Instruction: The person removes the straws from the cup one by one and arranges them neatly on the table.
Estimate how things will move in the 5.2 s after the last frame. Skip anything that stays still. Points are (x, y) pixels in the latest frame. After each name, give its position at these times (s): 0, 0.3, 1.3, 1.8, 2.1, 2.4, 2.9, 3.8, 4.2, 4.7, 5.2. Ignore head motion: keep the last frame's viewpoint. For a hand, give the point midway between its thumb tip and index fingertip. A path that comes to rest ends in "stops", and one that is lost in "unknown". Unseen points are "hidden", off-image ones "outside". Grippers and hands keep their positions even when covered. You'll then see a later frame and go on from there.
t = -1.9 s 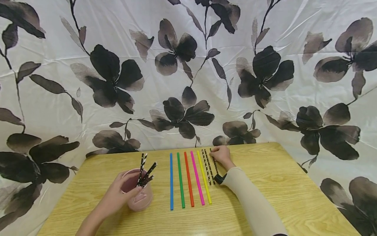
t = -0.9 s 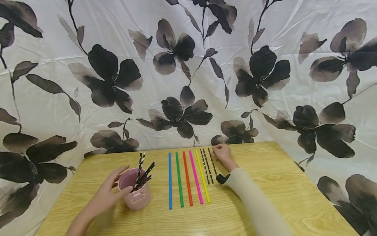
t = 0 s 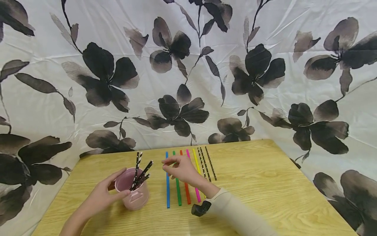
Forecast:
black straw with white motifs: (145, 171) (145, 171) (150, 169) (184, 151) (209, 146) (213, 146) (217, 152) (215, 159) stops
right hand: (158, 164) (148, 167) (154, 158) (190, 130) (202, 121) (204, 122) (207, 130) (205, 142) (204, 145) stops

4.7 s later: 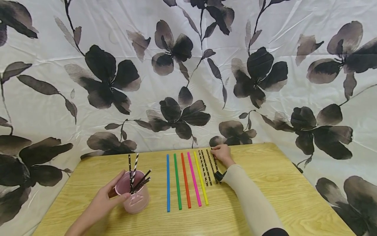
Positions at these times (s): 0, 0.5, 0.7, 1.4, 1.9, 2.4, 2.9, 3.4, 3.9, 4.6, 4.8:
plain black straw: (143, 178) (143, 178) (143, 178) (143, 178) (143, 178) (143, 178) (143, 178) (143, 178) (145, 179) (168, 163) (191, 157)
right hand: (205, 150) (205, 150) (205, 150) (206, 150) (206, 151) (207, 151) (187, 153) (156, 170) (144, 174) (175, 152) (192, 140)

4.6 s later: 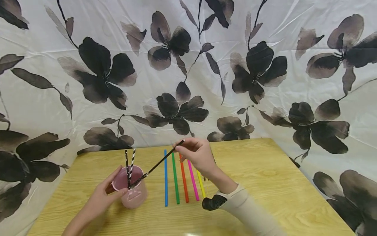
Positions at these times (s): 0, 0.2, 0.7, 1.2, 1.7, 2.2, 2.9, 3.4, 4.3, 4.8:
plain black straw: (164, 159) (186, 153) (215, 150) (225, 148) (222, 153) (220, 155) (217, 157) stops
right hand: (171, 147) (188, 136) (209, 125) (213, 127) (211, 134) (209, 139) (207, 143) stops

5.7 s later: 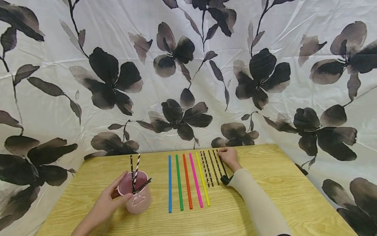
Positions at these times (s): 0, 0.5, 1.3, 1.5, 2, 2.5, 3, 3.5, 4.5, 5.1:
black straw with small gold dots: (144, 185) (144, 185) (144, 185) (144, 185) (145, 185) (143, 187) (149, 182) (162, 172) (231, 157) (230, 162)
black straw with gold pattern: hidden hidden hidden hidden hidden hidden (138, 194) (138, 194) (141, 188) (145, 183)
left hand: (125, 181) (125, 181) (125, 181) (125, 181) (125, 182) (125, 182) (125, 183) (126, 182) (133, 177) (136, 178)
right hand: (212, 151) (204, 147) (157, 174) (152, 176) (145, 180) (143, 183) (148, 180) (169, 163) (222, 136) (218, 146)

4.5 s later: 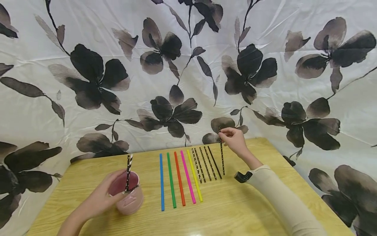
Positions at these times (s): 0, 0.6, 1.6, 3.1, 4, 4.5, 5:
black straw with small gold dots: (222, 153) (222, 157) (219, 161) stops
black straw with gold pattern: (133, 190) (136, 185) (139, 177) (136, 183) stops
left hand: (123, 180) (126, 180) (129, 177) (115, 180) stops
right hand: (213, 133) (209, 142) (208, 149) (207, 149) (207, 150) (207, 150) (207, 146)

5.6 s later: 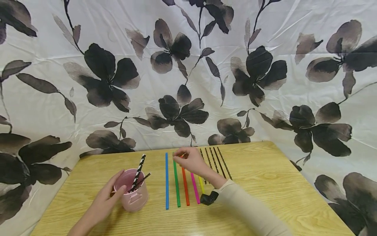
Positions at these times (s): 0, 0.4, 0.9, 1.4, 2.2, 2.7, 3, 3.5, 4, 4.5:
black straw with gold pattern: (143, 180) (143, 180) (143, 181) (147, 178) (209, 154) (224, 150) (227, 154) (227, 159) (230, 161) (229, 162)
right hand: (169, 156) (150, 174) (142, 177) (150, 171) (210, 131) (218, 127) (219, 132) (215, 139) (217, 143) (216, 146)

